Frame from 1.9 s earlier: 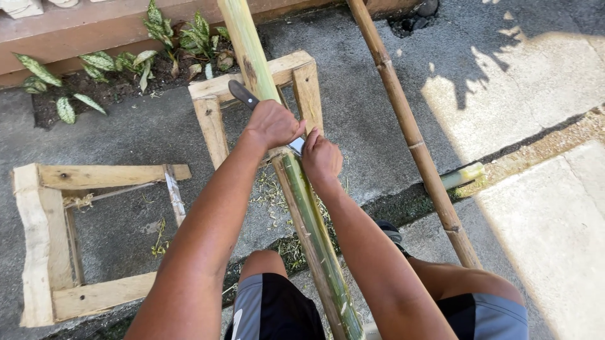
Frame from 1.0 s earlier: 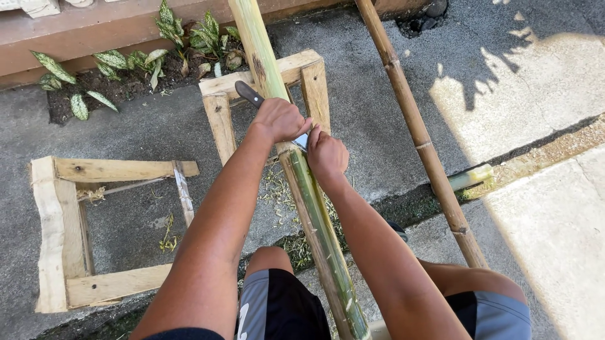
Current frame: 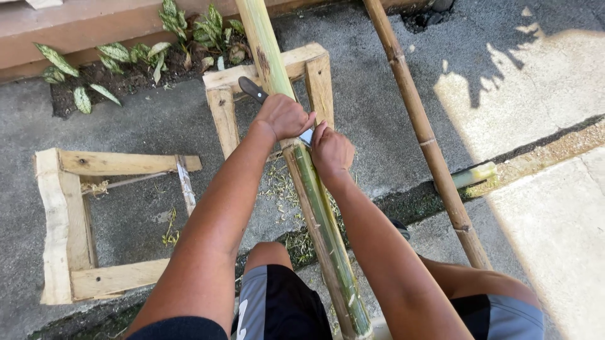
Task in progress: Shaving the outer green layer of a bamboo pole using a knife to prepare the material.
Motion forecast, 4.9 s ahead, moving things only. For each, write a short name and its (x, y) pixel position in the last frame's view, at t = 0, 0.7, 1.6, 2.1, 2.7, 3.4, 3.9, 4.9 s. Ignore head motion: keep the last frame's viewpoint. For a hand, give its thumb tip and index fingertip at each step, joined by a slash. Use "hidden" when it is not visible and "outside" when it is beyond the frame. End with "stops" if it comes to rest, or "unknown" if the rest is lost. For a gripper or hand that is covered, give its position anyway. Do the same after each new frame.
knife with dark wooden handle: (285, 118) (280, 118) (276, 124) (284, 115) (279, 121) (274, 135) (275, 138) (273, 122)
left hand: (316, 115)/(286, 129) (310, 110)/(290, 125) (304, 112)/(285, 133) (314, 115)/(285, 128) (309, 115)/(286, 134) (296, 118)/(282, 142) (298, 116)/(281, 141) (303, 111)/(278, 131)
right hand: (322, 121)/(321, 143) (316, 114)/(319, 136) (311, 112)/(319, 136) (319, 120)/(317, 142) (315, 117)/(318, 138) (305, 117)/(315, 138) (304, 121)/(315, 143) (310, 118)/(312, 138)

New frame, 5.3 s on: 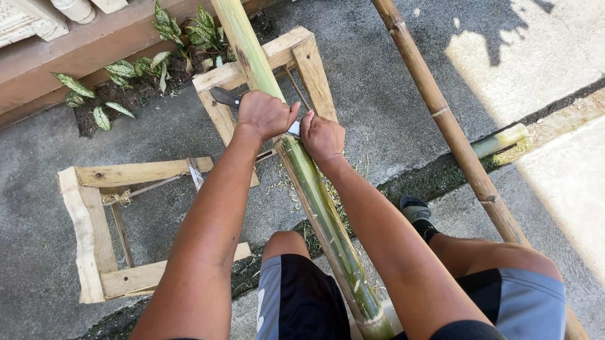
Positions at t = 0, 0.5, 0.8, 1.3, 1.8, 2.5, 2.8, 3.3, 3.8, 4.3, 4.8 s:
knife with dark wooden handle: (268, 117) (268, 127) (271, 132) (271, 140) (272, 142) (277, 162) (278, 173) (281, 192) (283, 222) (293, 249) (304, 274)
left hand: (297, 105)/(272, 128) (287, 108)/(273, 133) (284, 112)/(272, 140) (282, 118)/(274, 143) (282, 121)/(274, 147) (286, 139)/(280, 166) (288, 149)/(281, 173) (291, 169)/(282, 189) (294, 200)/(287, 221) (301, 228)/(294, 247) (315, 254)/(305, 269)
right hand: (306, 110)/(310, 130) (300, 108)/(311, 131) (298, 109)/(311, 132) (296, 115)/(311, 135) (296, 115)/(311, 135) (302, 135)/(318, 154) (304, 146)/(320, 165) (307, 167)/(322, 184) (310, 196)/(326, 211) (317, 221)/(333, 234) (327, 249)/(343, 260)

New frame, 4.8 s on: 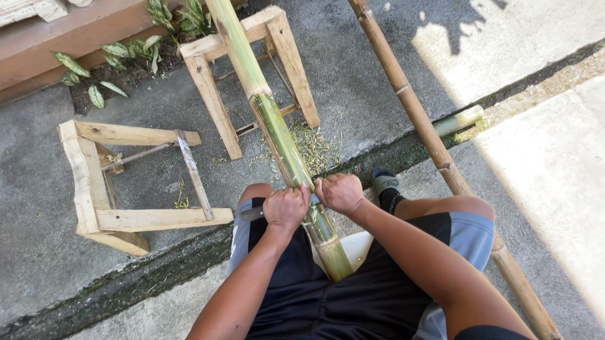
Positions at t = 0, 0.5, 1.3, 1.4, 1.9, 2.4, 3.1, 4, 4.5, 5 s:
knife with dark wooden handle: (296, 203) (292, 221) (257, 127) (252, 115) (245, 99) (244, 105) (245, 119) (251, 126) stops
left hand: (304, 184)/(297, 200) (308, 204)/(297, 217) (260, 111)/(249, 136) (258, 96)/(245, 123) (248, 80)/(241, 104) (249, 87)/(241, 111) (248, 100)/(243, 119) (253, 107)/(249, 130) stops
right hand: (315, 181)/(329, 193) (310, 193)/(325, 203) (274, 99)/(289, 122) (272, 87)/(284, 110) (271, 78)/(279, 97) (270, 85)/(279, 102) (270, 98)/(279, 115) (268, 98)/(279, 116) (270, 102)/(280, 120) (268, 105)/(279, 123)

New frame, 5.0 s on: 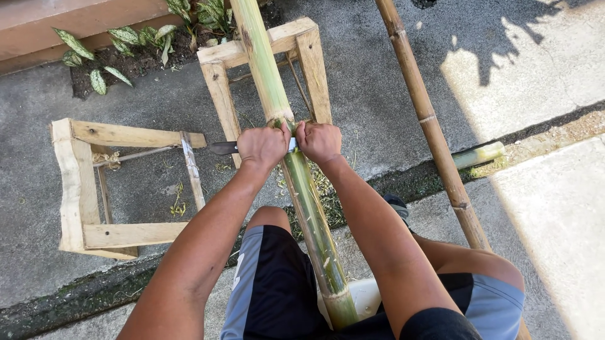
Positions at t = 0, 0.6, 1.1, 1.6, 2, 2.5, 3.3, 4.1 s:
knife with dark wooden handle: (273, 145) (278, 177) (288, 218) (294, 236) (281, 171) (267, 114) (269, 134) (289, 229)
left hand: (286, 123)/(274, 153) (290, 157)/(280, 180) (300, 199)/(289, 217) (305, 215)/(296, 232) (293, 151)/(281, 176) (280, 94)/(268, 121) (280, 116)/(270, 140) (300, 212)/(292, 228)
right hand: (299, 121)/(307, 143) (305, 153)/(314, 172) (316, 195)/(324, 211) (318, 211)/(327, 226) (307, 147)/(316, 164) (293, 88)/(302, 108) (295, 109)/(303, 128) (314, 208)/(323, 222)

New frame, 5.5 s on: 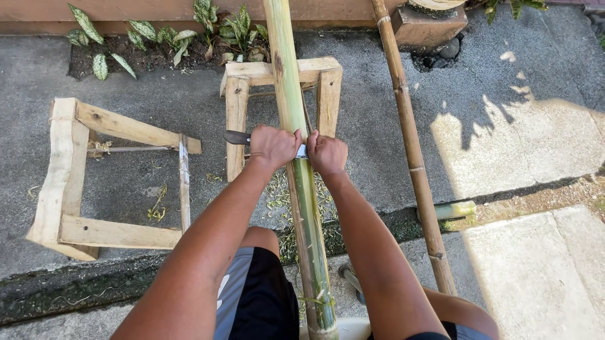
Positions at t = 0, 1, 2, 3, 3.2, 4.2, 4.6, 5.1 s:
knife with dark wooden handle: (282, 146) (289, 264) (280, 134) (298, 251) (297, 264) (294, 118) stops
left hand: (301, 132)/(282, 155) (306, 250)/(290, 266) (296, 116)/(279, 143) (315, 234)/(300, 255) (314, 242)/(299, 265) (315, 107)/(292, 129) (312, 108)/(293, 132) (314, 105)/(296, 132)
right hand: (313, 130)/(316, 151) (318, 247)/(322, 264) (310, 114)/(316, 136) (328, 231)/(334, 250) (327, 240)/(333, 256) (330, 107)/(331, 130) stops

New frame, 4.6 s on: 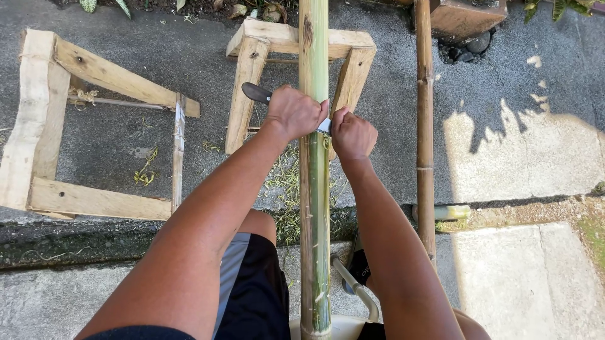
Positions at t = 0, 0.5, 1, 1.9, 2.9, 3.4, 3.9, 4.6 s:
knife with dark wooden handle: (302, 114) (304, 115) (301, 122) (301, 132) (296, 168) (295, 174) (296, 170) (291, 200)
left hand: (328, 104)/(300, 127) (331, 100)/(304, 127) (324, 112)/(299, 138) (325, 117)/(299, 144) (316, 152)/(293, 174) (316, 158)/(294, 181) (316, 155)/(294, 177) (311, 188)/(290, 205)
right hand: (345, 105)/(341, 131) (345, 102)/(345, 128) (341, 107)/(341, 130) (340, 119)/(341, 145) (336, 153)/(334, 173) (333, 158)/(333, 181) (335, 154)/(333, 176) (329, 185)/(328, 202)

